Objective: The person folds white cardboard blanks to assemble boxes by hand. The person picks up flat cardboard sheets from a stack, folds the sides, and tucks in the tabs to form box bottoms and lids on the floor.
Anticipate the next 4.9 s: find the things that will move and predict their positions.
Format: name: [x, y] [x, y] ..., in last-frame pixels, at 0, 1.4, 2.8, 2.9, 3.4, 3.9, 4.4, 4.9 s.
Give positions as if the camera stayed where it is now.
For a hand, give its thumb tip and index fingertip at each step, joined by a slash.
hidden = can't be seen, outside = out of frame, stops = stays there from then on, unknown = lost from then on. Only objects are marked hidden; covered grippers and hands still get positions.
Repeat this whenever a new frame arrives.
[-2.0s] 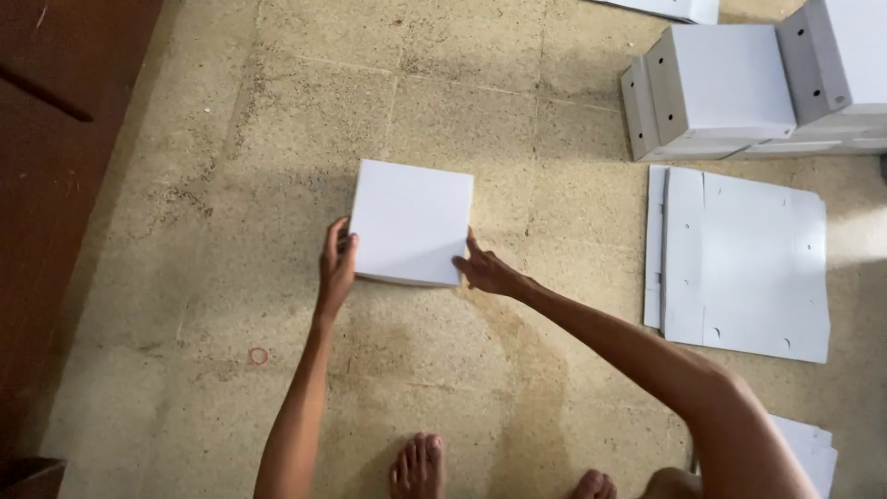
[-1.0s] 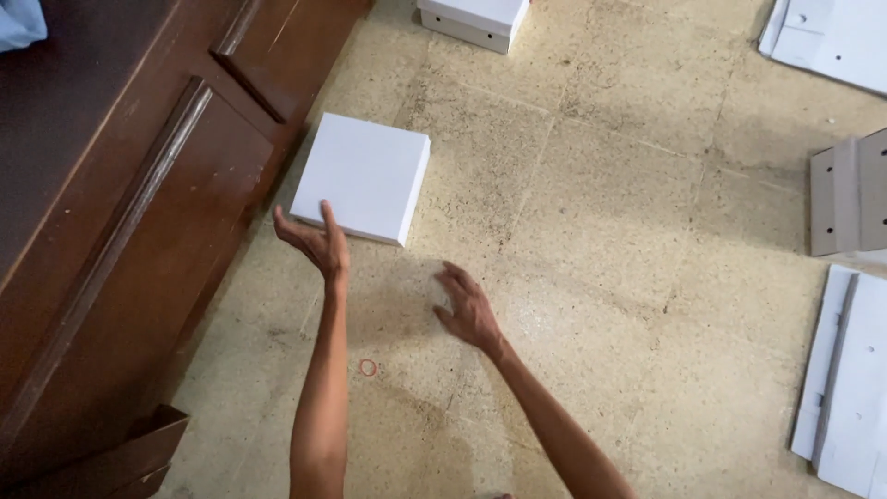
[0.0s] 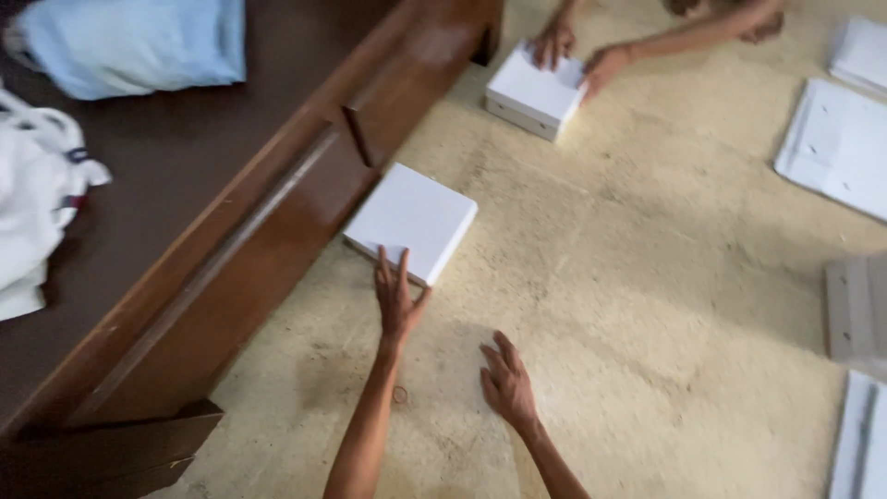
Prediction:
white-and-grey cardboard box blank: [873, 444] [873, 444] [873, 444] [873, 444] outside outside outside outside
left hand: [431, 287]/[406, 250] [432, 302]/[406, 280] outside outside outside outside outside outside
right hand: [485, 367]/[485, 346] [491, 376]/[486, 353] outside outside outside outside outside outside

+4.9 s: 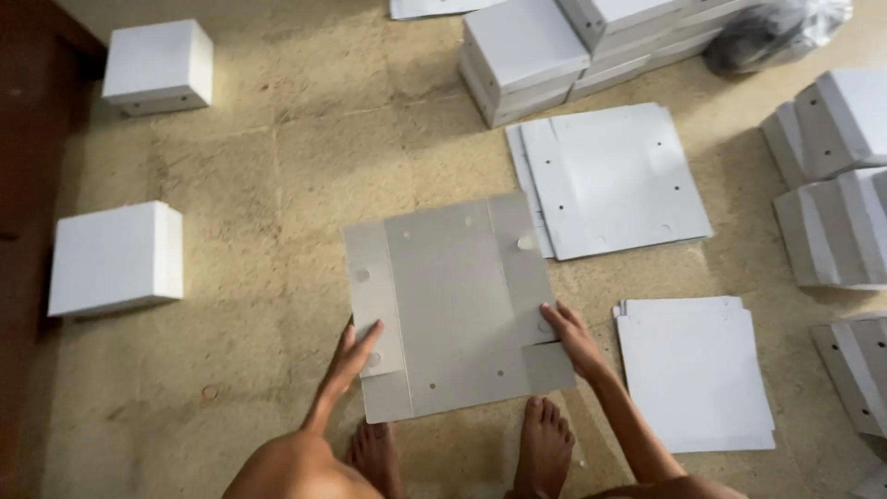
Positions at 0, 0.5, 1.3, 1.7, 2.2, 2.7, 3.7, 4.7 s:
white-and-grey cardboard box blank: [459, 305] [443, 320] [442, 303] [443, 293] [445, 291] [444, 289] [459, 290] [464, 291]
left hand: [383, 316]/[367, 308] [376, 407]/[336, 371] [394, 397]/[369, 359] [388, 344]/[381, 336] [393, 335]/[388, 329] [390, 338]/[381, 333] [399, 350]/[375, 329] [408, 347]/[388, 330]
right hand: [542, 303]/[556, 303] [507, 342]/[522, 328] [513, 366]/[519, 337] [495, 323]/[500, 320] [497, 314]/[499, 316] [497, 316]/[506, 303] [415, 355]/[412, 341] [412, 357]/[414, 345]

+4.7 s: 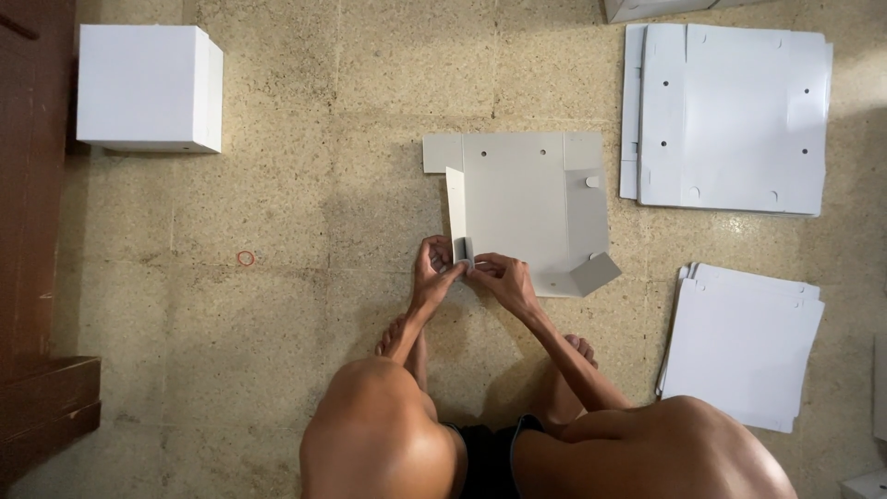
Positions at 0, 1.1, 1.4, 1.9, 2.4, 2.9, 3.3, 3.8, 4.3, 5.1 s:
left hand: [464, 263]/[445, 240] [466, 269]/[447, 246] [466, 263]/[449, 246] [462, 267]/[447, 249] [460, 269]/[450, 249] [464, 271]/[453, 251] [461, 269]/[449, 247] [487, 242]/[468, 177] [632, 274]/[617, 227] [565, 261]/[552, 261]
right hand: [468, 275]/[471, 262] [474, 279]/[471, 269] [468, 273]/[464, 267] [467, 264]/[464, 270] [468, 264]/[466, 269] [469, 265]/[462, 263] [464, 263]/[457, 263] [585, 238]/[583, 234] [594, 272]/[608, 256] [565, 281]/[565, 285]

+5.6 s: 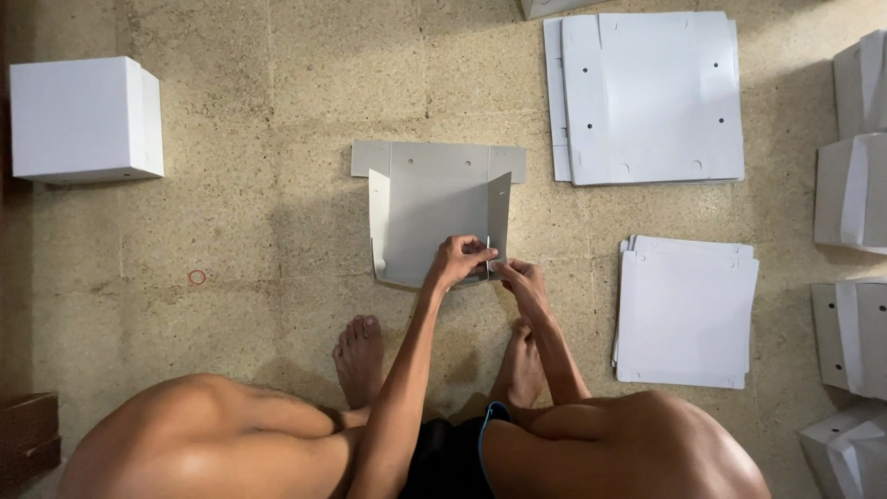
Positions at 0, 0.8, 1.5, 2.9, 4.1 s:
left hand: [494, 251]/[483, 254] [496, 257]/[483, 262] [488, 272]/[485, 258] [484, 275]/[485, 258] [393, 183]/[333, 152]
right hand: [498, 264]/[500, 272] [492, 267]/[495, 277] [501, 262]/[500, 261] [491, 268]/[493, 270] [478, 160]/[526, 142]

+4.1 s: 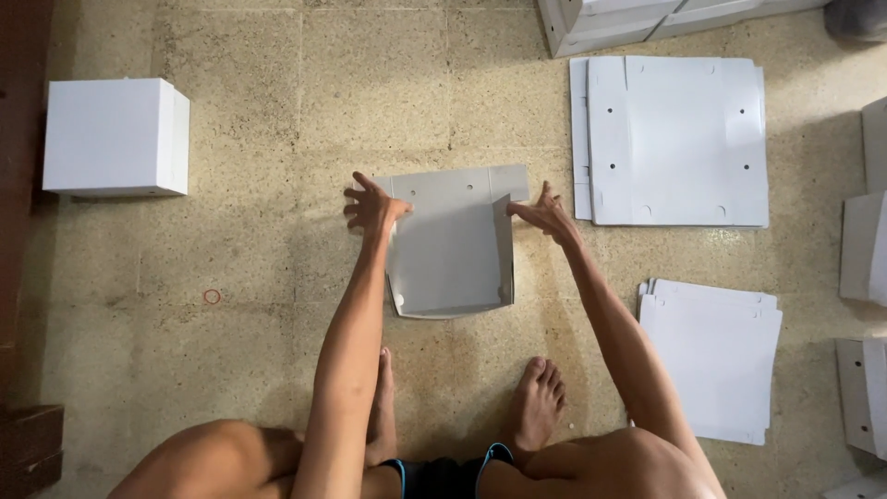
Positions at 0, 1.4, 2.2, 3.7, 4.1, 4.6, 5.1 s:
white-and-grey cardboard box blank: [449, 243] [459, 239] [465, 259] [520, 299] stops
left hand: [411, 213]/[354, 179] [414, 186]/[403, 187] [416, 232]/[409, 230] [459, 258]/[452, 248] [462, 257]/[453, 249] stops
right hand: [501, 200]/[548, 181] [483, 198]/[495, 165] [522, 223]/[523, 215] [469, 263]/[474, 249] [466, 263]/[473, 249] stops

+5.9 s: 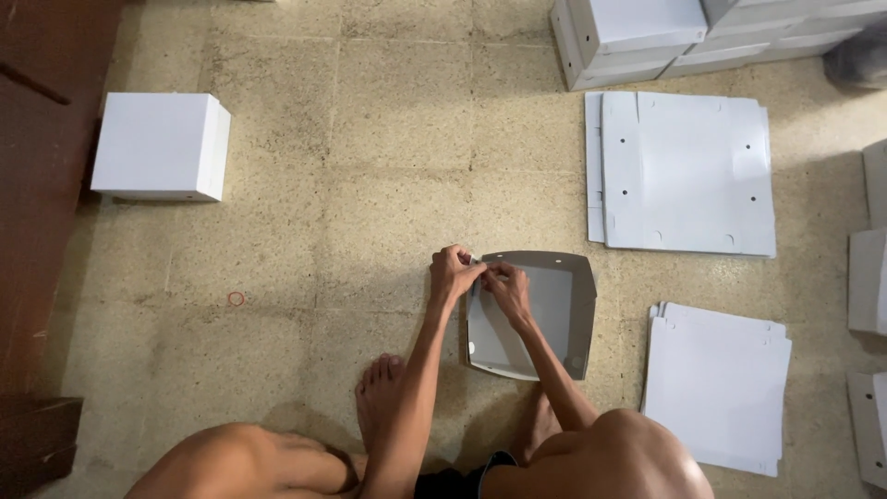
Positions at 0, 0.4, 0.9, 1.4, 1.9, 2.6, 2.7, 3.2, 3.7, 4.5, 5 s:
white-and-grey cardboard box blank: [531, 315] [530, 316] [531, 316] [529, 317] [531, 318] [506, 313] [506, 313] [506, 313] [507, 314] [506, 309] [505, 306]
left hand: [487, 264]/[471, 265] [484, 266]/[470, 265] [480, 266]/[472, 264] [474, 270]/[472, 261] [583, 287]/[591, 267] [552, 294]/[548, 274] [552, 294]/[550, 277] [551, 294]/[553, 281] [554, 295]/[557, 280] [564, 304]/[567, 278] [569, 305]/[570, 279]
right hand: [480, 266]/[481, 269] [481, 266]/[481, 275] [486, 270]/[486, 276] [479, 272]/[474, 277] [587, 303]/[582, 302] [564, 295]/[560, 284] [564, 295]/[559, 288] [563, 287]/[561, 293] [561, 285]/[558, 287] [571, 289]/[569, 288] [575, 290]/[570, 286]

